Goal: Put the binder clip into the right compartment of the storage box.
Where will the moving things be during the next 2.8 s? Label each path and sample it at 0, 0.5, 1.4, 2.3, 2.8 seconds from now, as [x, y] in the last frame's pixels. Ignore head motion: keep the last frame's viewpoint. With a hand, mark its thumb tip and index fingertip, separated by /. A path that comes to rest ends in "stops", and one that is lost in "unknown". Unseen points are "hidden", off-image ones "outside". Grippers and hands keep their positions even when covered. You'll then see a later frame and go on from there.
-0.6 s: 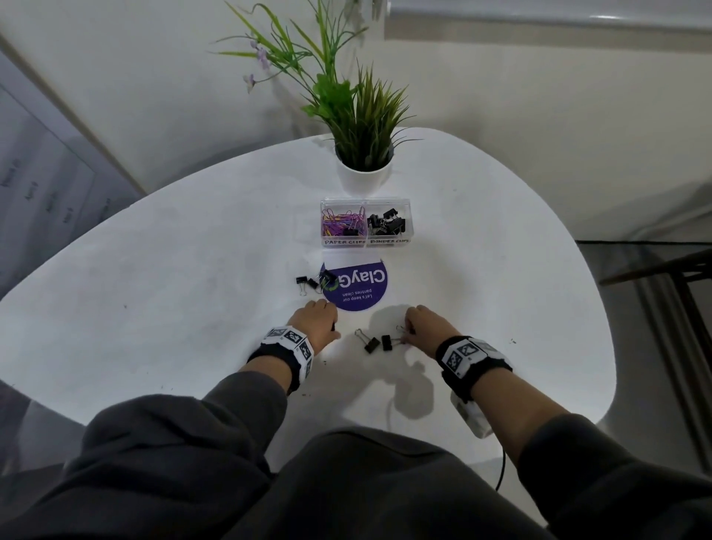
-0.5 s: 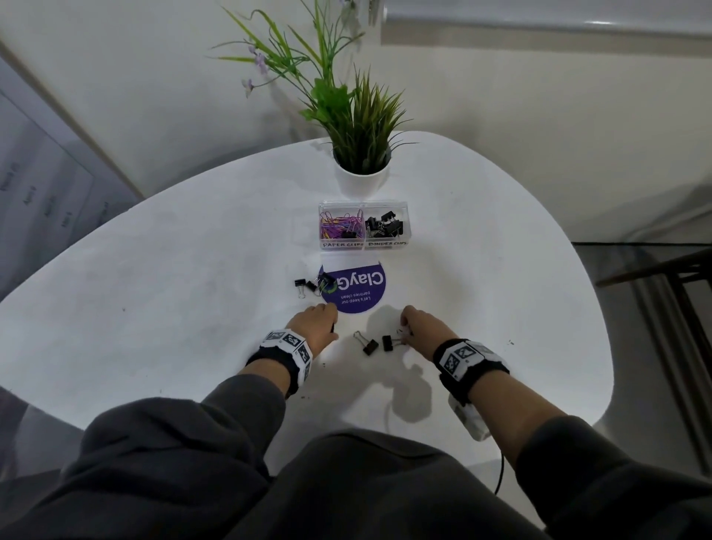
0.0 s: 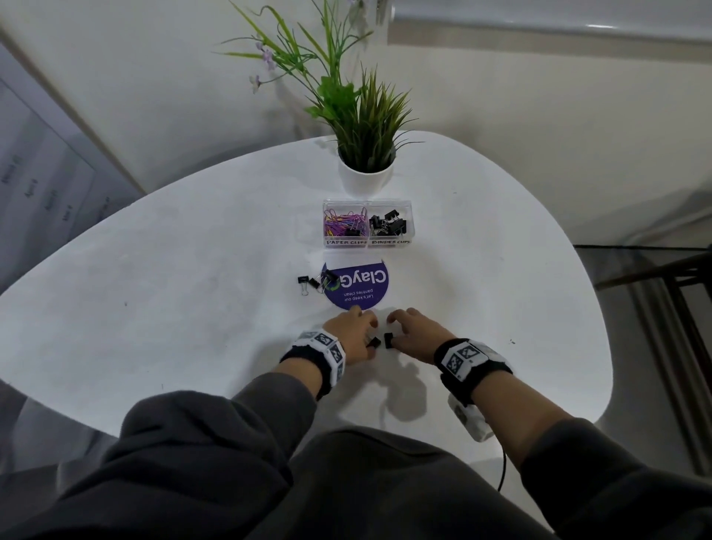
black binder clip: [329, 278] [329, 278] [329, 278] [373, 231] [399, 202]
left hand: [374, 348]/[373, 324] [343, 311]/[341, 299] [306, 286]/[304, 280] [346, 303]/[340, 289] [349, 225]/[338, 242]
right hand: [394, 338]/[390, 319] [389, 313]/[384, 300] [345, 281]/[349, 275] [377, 270]/[384, 268] [392, 206]/[394, 199]

